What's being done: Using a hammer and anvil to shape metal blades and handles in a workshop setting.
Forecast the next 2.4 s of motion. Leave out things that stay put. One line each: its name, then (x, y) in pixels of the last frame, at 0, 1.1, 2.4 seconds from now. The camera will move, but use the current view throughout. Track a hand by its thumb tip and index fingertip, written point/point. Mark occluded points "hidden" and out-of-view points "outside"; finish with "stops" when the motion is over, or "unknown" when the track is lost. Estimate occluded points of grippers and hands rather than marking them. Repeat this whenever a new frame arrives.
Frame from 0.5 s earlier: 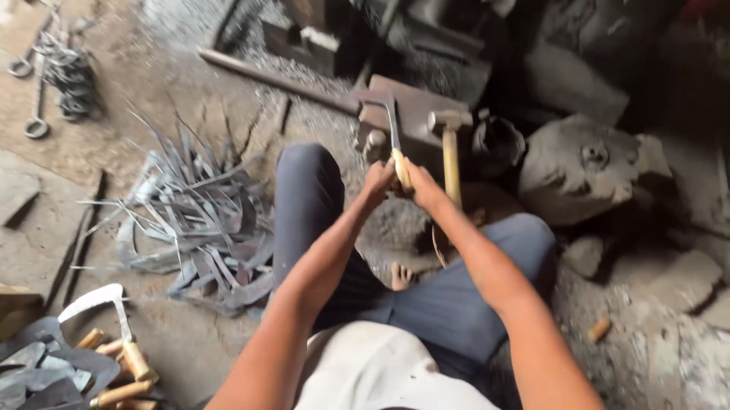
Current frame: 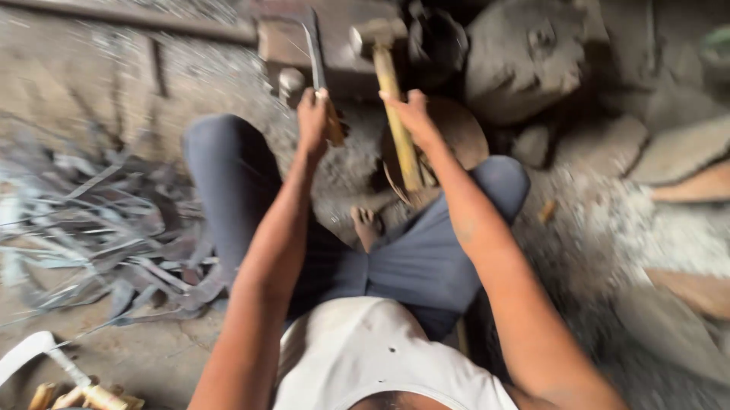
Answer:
curved sickle blade with wooden handle: (318, 71) (359, 89) (368, 113)
hammer with yellow wooden handle: (390, 91) outside (373, 55)
left hand: (326, 89)/(328, 92) (355, 110)/(361, 132) (370, 106)/(370, 136)
right hand: (384, 93)/(392, 98) (447, 13)/(467, 5) (373, 82)/(380, 72)

